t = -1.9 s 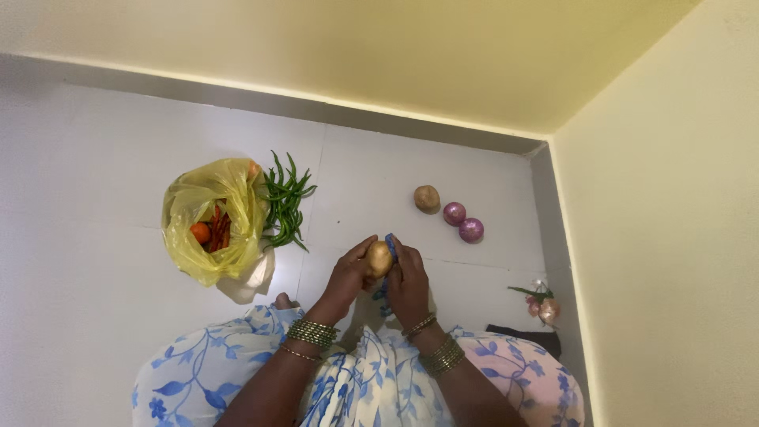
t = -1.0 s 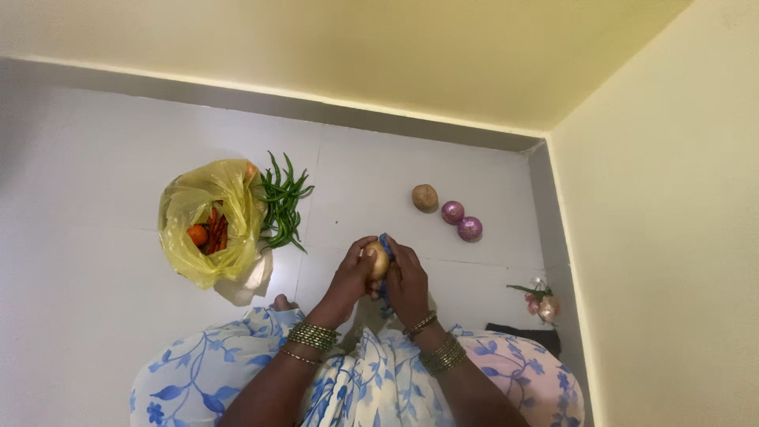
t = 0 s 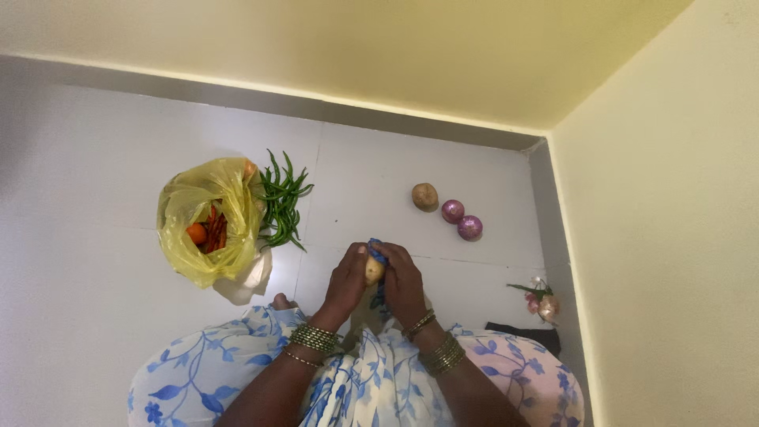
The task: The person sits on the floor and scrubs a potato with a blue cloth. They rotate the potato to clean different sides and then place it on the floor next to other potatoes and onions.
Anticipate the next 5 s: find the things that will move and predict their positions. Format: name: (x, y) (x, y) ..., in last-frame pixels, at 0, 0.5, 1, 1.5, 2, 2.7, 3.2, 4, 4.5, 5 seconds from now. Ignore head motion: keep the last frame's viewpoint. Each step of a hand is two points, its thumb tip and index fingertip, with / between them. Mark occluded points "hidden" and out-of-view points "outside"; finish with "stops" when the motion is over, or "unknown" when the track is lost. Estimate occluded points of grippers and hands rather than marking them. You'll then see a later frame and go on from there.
light brown potato: (372, 267) (371, 266) (354, 253) (358, 257) (371, 270) (354, 257) (367, 271) (381, 266) stops
blue cloth: (377, 251) (376, 249) (356, 260) (363, 266) (378, 260) (364, 257) (370, 256) (391, 254) (387, 252) (386, 251)
left hand: (361, 248)/(371, 251) (356, 249)/(370, 255) (339, 242)/(359, 253) (350, 244)/(366, 252) (358, 250)/(369, 253) (348, 245)/(361, 248) (355, 248)/(367, 253) (377, 271)/(377, 249) (378, 274)/(379, 250) (378, 279)/(380, 249)
right hand: (392, 266)/(377, 244) (389, 266)/(377, 244) (369, 284)/(347, 261) (373, 275)/(358, 253) (391, 275)/(372, 249) (372, 279)/(364, 256) (381, 275)/(371, 251) (402, 265)/(388, 247) stops

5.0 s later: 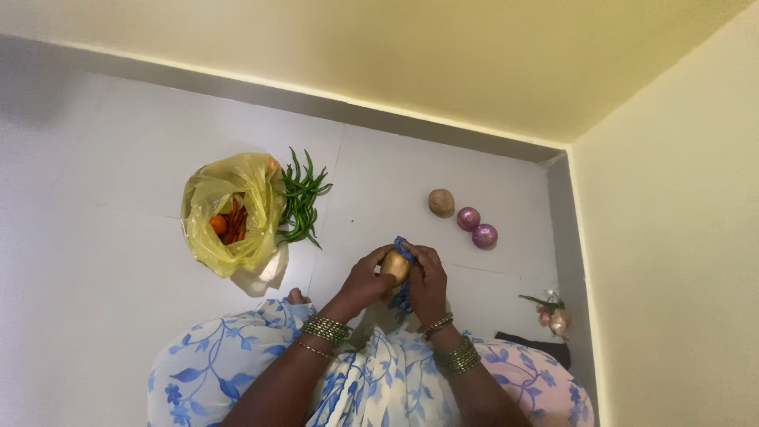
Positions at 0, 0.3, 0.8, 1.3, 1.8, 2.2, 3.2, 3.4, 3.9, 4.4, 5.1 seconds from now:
light brown potato: (395, 266) (392, 263) (378, 246) (392, 264) (398, 261) (396, 262) (387, 261) (391, 259) (395, 262) (389, 269) (380, 257)
blue cloth: (403, 250) (403, 248) (385, 259) (401, 248) (407, 246) (406, 247) (400, 269) (403, 274) (405, 274) (399, 258) (415, 285)
left hand: (395, 278)/(397, 248) (392, 252)/(397, 248) (369, 240)/(381, 237) (387, 250)/(398, 246) (390, 266)/(399, 241) (386, 263)/(400, 244) (387, 267)/(392, 249) (391, 268)/(396, 248) (395, 270)/(399, 246) (392, 270)/(394, 261) (369, 231)/(395, 244)
right hand: (416, 267)/(404, 245) (413, 265)/(404, 242) (389, 277)/(377, 254) (411, 264)/(402, 241) (418, 262)/(408, 239) (418, 264)/(407, 240) (412, 266)/(402, 241) (411, 268)/(404, 244) (414, 267)/(407, 243) (411, 269)/(401, 247) (416, 269)/(405, 249)

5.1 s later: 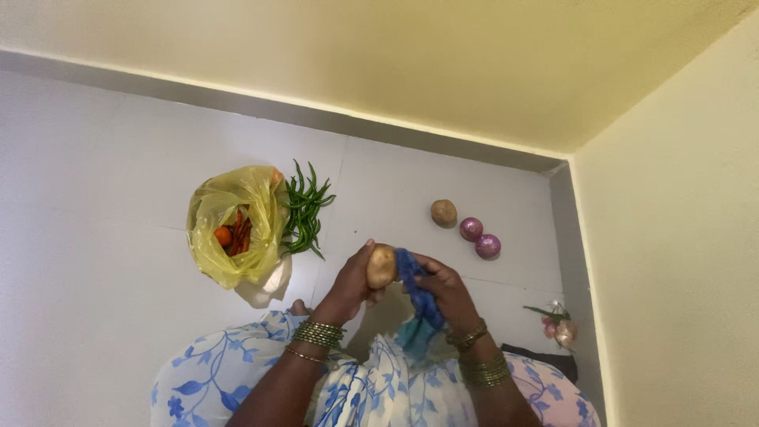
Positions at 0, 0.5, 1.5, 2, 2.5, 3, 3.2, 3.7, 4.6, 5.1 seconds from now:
light brown potato: (381, 266) (369, 257) (388, 280) (377, 276) (381, 269) (389, 280) (379, 272) (374, 265) (386, 277) (372, 266)
blue cloth: (416, 294) (413, 260) (393, 268) (385, 266) (386, 272) (397, 265) (393, 267) (381, 276) (393, 298) (385, 269)
left hand: (370, 240)/(396, 253) (385, 252)/(379, 255) (379, 260)/(388, 267) (368, 246)/(381, 260) (368, 245)/(390, 261) (373, 250)/(392, 270) (363, 245)/(388, 261) (352, 241)/(379, 259) (367, 247)/(385, 260) (354, 243)/(379, 259)
right hand: (417, 278)/(406, 258) (426, 269)/(420, 246) (408, 283)/(395, 260) (394, 286)/(386, 262) (393, 288)/(384, 267) (407, 278)/(396, 258) (401, 284)/(394, 256) (384, 296)/(371, 273) (398, 281)/(389, 265) (389, 288)/(384, 263)

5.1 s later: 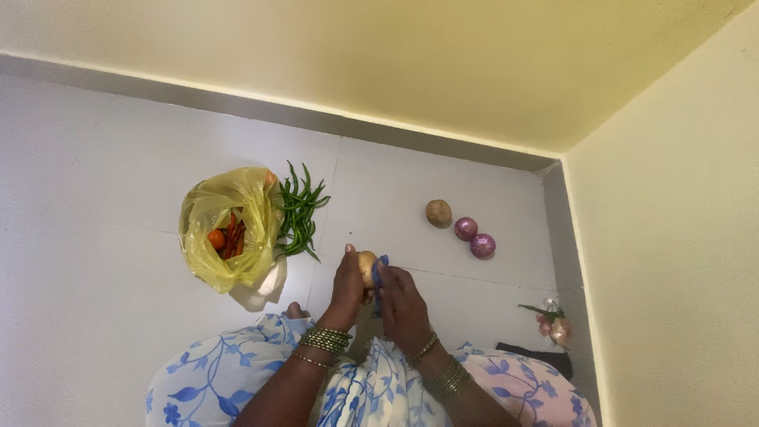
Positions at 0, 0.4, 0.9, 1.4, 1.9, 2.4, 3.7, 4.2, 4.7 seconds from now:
light brown potato: (366, 268) (369, 264) (381, 284) (388, 287) (379, 277) (361, 260) (387, 282) (372, 264) (382, 300)
blue cloth: (379, 272) (379, 276) (383, 269) (390, 267) (386, 262) (364, 268) (385, 260) (406, 277) (412, 266)
left hand: (348, 245)/(373, 261) (364, 252)/(367, 258) (367, 257)/(376, 268) (376, 265)/(382, 274) (364, 257)/(379, 266) (343, 251)/(362, 259) (373, 260)/(380, 271) (358, 249)/(373, 256) (400, 276)/(400, 282)
right hand: (384, 290)/(378, 265) (382, 293)/(368, 273) (401, 285)/(385, 267) (403, 275)/(389, 265) (398, 279)/(389, 256) (377, 299)/(362, 272) (401, 280)/(392, 257) (415, 264)/(415, 241) (413, 268)/(420, 243)

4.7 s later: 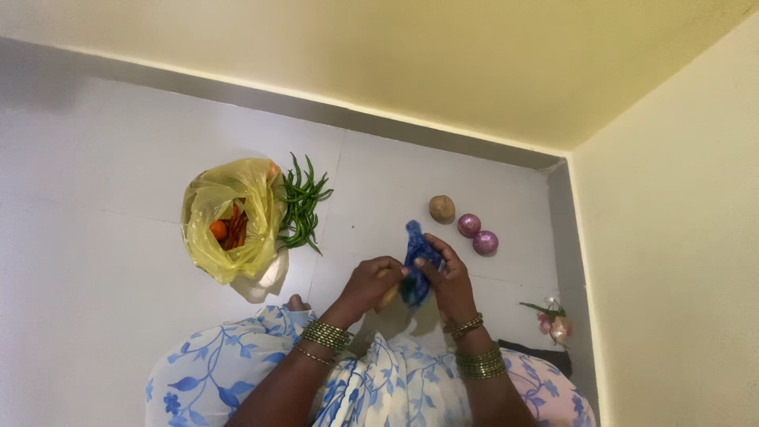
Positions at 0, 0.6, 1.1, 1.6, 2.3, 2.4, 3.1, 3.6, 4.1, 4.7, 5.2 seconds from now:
light brown potato: (387, 294) (376, 282) (380, 298) (369, 296) (376, 308) (375, 301) (363, 299) (359, 293) (365, 296) (365, 308) (363, 310)
blue cloth: (417, 261) (413, 270) (396, 261) (392, 262) (412, 272) (417, 264) (391, 273) (390, 283) (402, 266) (412, 294) (413, 301)
left hand: (405, 271)/(405, 276) (396, 266)/(391, 272) (389, 258)/(402, 267) (383, 259)/(396, 258) (403, 291)/(407, 291) (404, 278)/(408, 275) (389, 262)/(394, 270) (387, 262)/(395, 271) (388, 274)/(396, 278) (391, 293)/(402, 297) (392, 297)/(400, 301)
right hand: (419, 263)/(426, 238) (428, 260)/(427, 237) (408, 290)/(412, 287) (409, 290)/(411, 290) (425, 265)/(426, 258) (432, 261)/(435, 254) (401, 306)/(403, 310) (401, 310)/(407, 317) (412, 278)/(412, 265) (420, 278)/(410, 267) (416, 282)/(413, 290)

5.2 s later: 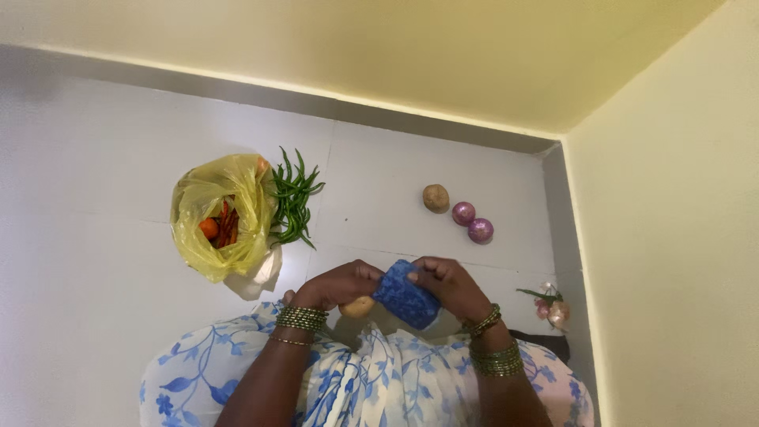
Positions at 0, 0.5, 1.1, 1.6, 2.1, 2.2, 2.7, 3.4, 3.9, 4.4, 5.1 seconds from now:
light brown potato: (357, 305) (358, 305) (361, 277) (369, 259) (375, 264) (380, 265) (377, 257) (386, 268) (380, 255) (365, 242) (384, 265)
blue cloth: (407, 294) (407, 290) (404, 271) (380, 249) (383, 249) (391, 252) (384, 245) (394, 251) (399, 255) (371, 250) (392, 251)
left hand: (386, 291)/(394, 295) (387, 291)/(396, 296) (372, 246)/(384, 255) (359, 237)/(375, 241) (366, 238)/(380, 242) (374, 242)/(382, 246) (366, 238)/(379, 242) (376, 246)/(391, 249) (367, 238)/(382, 239) (354, 231)/(374, 240) (373, 243)/(388, 253)
right hand: (409, 275)/(407, 283) (418, 270)/(407, 255) (401, 277)/(398, 250) (394, 271)/(386, 242) (399, 271)/(385, 245) (402, 268)/(392, 240) (397, 269)/(383, 244) (409, 262)/(395, 240) (398, 271)/(399, 235) (382, 275)/(365, 250) (404, 265)/(393, 238)

